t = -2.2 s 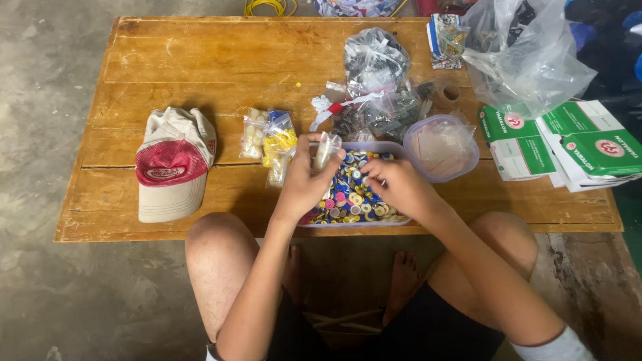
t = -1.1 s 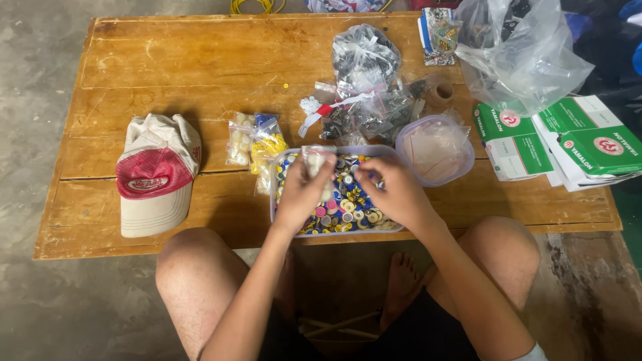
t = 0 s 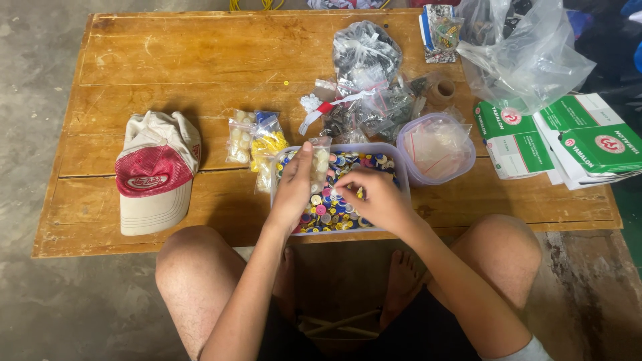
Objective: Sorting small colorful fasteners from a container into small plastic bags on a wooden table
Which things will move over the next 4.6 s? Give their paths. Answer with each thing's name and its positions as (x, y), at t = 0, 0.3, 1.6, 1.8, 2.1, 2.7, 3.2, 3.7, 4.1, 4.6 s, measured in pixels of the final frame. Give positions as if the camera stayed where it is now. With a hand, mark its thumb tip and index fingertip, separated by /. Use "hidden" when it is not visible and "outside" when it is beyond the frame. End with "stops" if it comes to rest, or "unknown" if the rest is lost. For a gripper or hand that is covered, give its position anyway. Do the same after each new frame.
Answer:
small clear bag of cream buttons: (319, 163) (341, 164) (339, 179) (339, 179) (341, 180) (347, 163) (330, 164) (324, 162) (331, 169) (331, 171)
small cream button: (334, 191) (370, 151) hidden hidden hidden hidden hidden hidden hidden hidden
left hand: (310, 142)/(331, 145) (346, 161)/(349, 151) (344, 157)/(356, 166) (348, 160)/(356, 167) (348, 162)/(357, 159) (353, 182)/(348, 153) (339, 164)/(336, 156) (326, 155)/(321, 140) (353, 178)/(343, 154) (346, 178)/(343, 154)
right hand: (341, 190)/(334, 187) (378, 155)/(373, 149) (356, 173)/(351, 151) (356, 174)/(353, 153) (357, 175)/(354, 150) (366, 164)/(370, 144) (371, 168)/(365, 156) (371, 199)/(369, 198) (357, 182)/(357, 170) (362, 175)/(360, 164)

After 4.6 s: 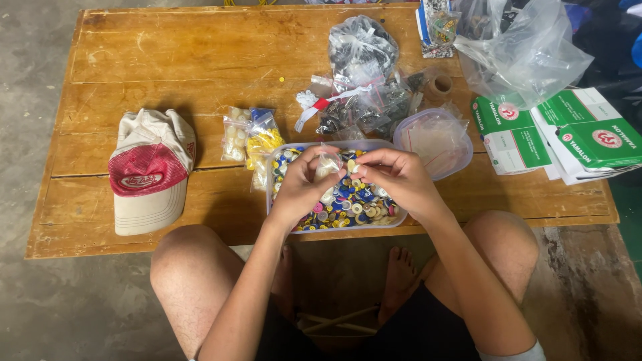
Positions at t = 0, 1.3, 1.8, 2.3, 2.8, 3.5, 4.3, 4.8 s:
small clear bag of cream buttons: (327, 168) (330, 168) (331, 168) (333, 170) (321, 160) (336, 177) stops
left hand: (342, 175)/(339, 151) (339, 180)/(336, 158) (346, 174)/(334, 155) (350, 178)/(335, 157) (335, 156)/(326, 145) (351, 183)/(343, 162) (349, 189)/(340, 166) (356, 178)/(341, 165)
right hand: (358, 172)/(356, 161) (376, 197)/(378, 194) (382, 179)/(373, 170) (378, 205)/(382, 201) (376, 196)/(376, 204) (375, 173)/(365, 171) (353, 173)/(353, 158) (346, 177)/(346, 160)

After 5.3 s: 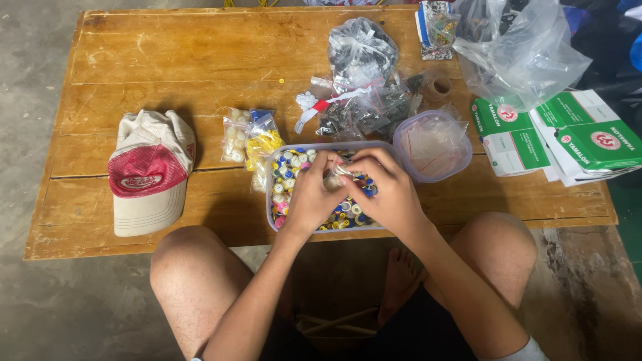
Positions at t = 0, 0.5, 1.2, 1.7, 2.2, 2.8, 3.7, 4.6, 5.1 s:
small clear bag of cream buttons: (336, 175) (342, 171) (342, 171) (339, 179) (340, 179) (339, 180) (341, 181) (342, 187) (241, 147)
left hand: (353, 182)/(342, 164) (354, 179)/(351, 162) (353, 178)/(350, 161) (355, 181)/(357, 168) (353, 182)/(353, 167) (353, 178)/(354, 167) (347, 172)/(351, 168) (342, 170)/(350, 164) (232, 143)/(238, 136)
right hand: (345, 176)/(345, 168) (358, 164)/(354, 162) (355, 168)/(357, 165) (348, 178)/(341, 173) (351, 170)/(349, 168) (349, 174)/(342, 168) (361, 176)/(352, 173) (358, 168)/(357, 165) (367, 162)/(364, 162)

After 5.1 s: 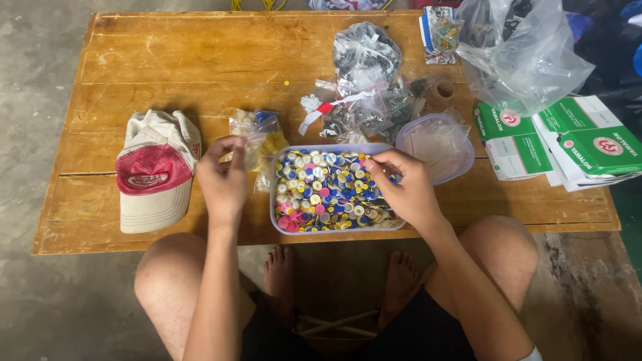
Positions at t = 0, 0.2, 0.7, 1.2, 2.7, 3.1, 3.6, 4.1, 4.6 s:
small clear bag of cream buttons: (247, 148) (249, 165) (250, 159) (250, 172) stops
small empty clear zip bag: hidden hidden hidden (437, 145) (345, 199) (335, 185) (330, 179) (336, 178) (336, 171)
left hand: (238, 144)/(243, 138) (242, 158)/(246, 156) (253, 153)/(229, 139) (350, 203)/(350, 183) (335, 176)/(346, 173) (339, 166)/(350, 180) (345, 178)/(346, 165) (334, 182)/(349, 163) (330, 192)/(336, 146)
right hand: (369, 164)/(366, 165) (377, 158)/(373, 157) (396, 156)/(410, 148) (416, 145)/(416, 138) (359, 174)/(355, 173) (348, 183)/(344, 168) (353, 179)/(348, 169) (357, 175)/(349, 165) (361, 169)/(354, 159)

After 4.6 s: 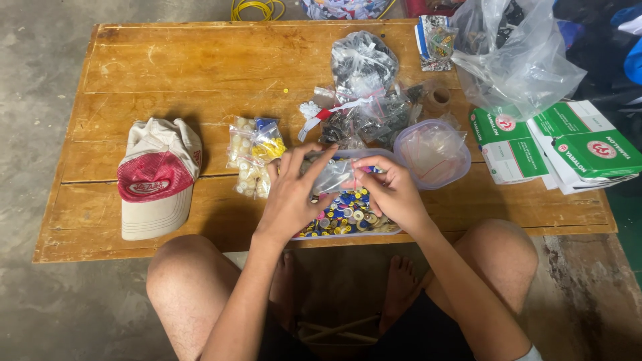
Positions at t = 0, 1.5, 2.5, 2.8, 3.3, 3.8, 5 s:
small empty clear zip bag: (335, 176) (318, 183) (316, 185) (304, 178) (322, 182) (312, 182) (311, 183)
left hand: (330, 197)/(335, 152) (338, 184)/(324, 170) (328, 189)/(318, 183) (315, 177)/(304, 175) (333, 173)/(323, 173) (326, 173)/(323, 170) (326, 185)/(318, 171)
right hand: (359, 174)/(353, 165) (344, 194)/(339, 191) (344, 205)/(340, 191) (358, 188)/(363, 169) (344, 193)/(347, 176) (366, 183)/(345, 165) (348, 191)/(343, 182)

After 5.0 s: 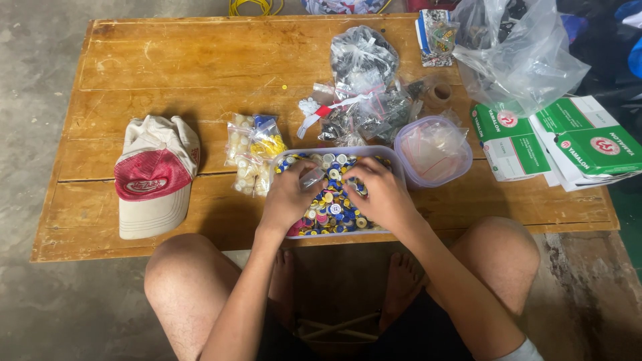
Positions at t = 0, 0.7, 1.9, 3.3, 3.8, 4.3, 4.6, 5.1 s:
small empty clear zip bag: (312, 179) (316, 186) (286, 176) (310, 162) (309, 167) (310, 157) (315, 159) (286, 156)
round white button: hidden hidden hidden (332, 168) (329, 159) (325, 152) hidden hidden
left hand: (326, 182)/(319, 167) (321, 194)/(313, 185) (272, 146)/(294, 153) (317, 176)/(315, 148) (318, 181)/(314, 153) (325, 171)/(319, 140) (332, 169)/(326, 141) (295, 155)/(297, 155)
right hand: (349, 188)/(344, 179) (354, 182)/(349, 175) (344, 179)/(342, 165) (335, 170)/(332, 167) (338, 166)/(331, 157) (340, 158)/(329, 158) (335, 147)/(321, 134) (321, 190)/(319, 186)

